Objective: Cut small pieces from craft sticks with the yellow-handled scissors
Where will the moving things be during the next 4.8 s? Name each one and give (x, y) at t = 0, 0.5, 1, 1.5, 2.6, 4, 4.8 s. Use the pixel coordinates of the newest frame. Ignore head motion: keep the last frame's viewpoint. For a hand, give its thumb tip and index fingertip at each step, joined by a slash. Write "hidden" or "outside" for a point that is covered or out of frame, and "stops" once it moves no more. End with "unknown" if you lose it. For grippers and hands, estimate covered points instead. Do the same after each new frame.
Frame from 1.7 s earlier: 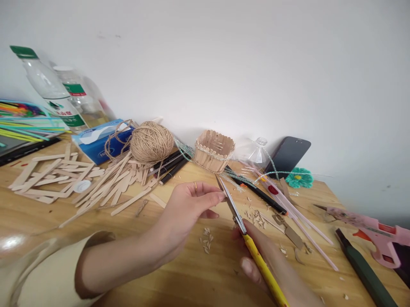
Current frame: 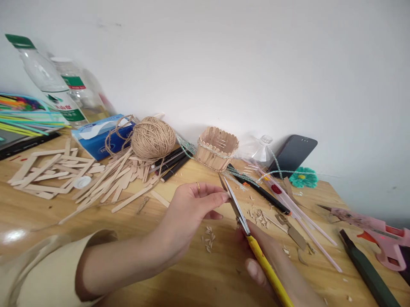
right hand: (245, 265)/(231, 236) (242, 256)/(238, 248) (243, 255)/(250, 256) (253, 262)/(237, 248) (241, 260)/(237, 248) (245, 259)/(242, 256) (244, 249)/(256, 266)

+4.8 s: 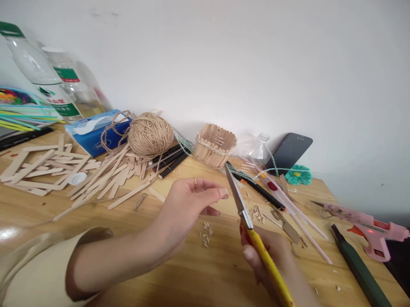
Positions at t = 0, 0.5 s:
yellow-handled scissors: (253, 235) (265, 230)
small craft stick piece: (227, 195) (196, 233)
left hand: (228, 190)/(226, 194) (196, 227)/(197, 232)
right hand: (241, 243)/(252, 260) (254, 235)/(261, 258)

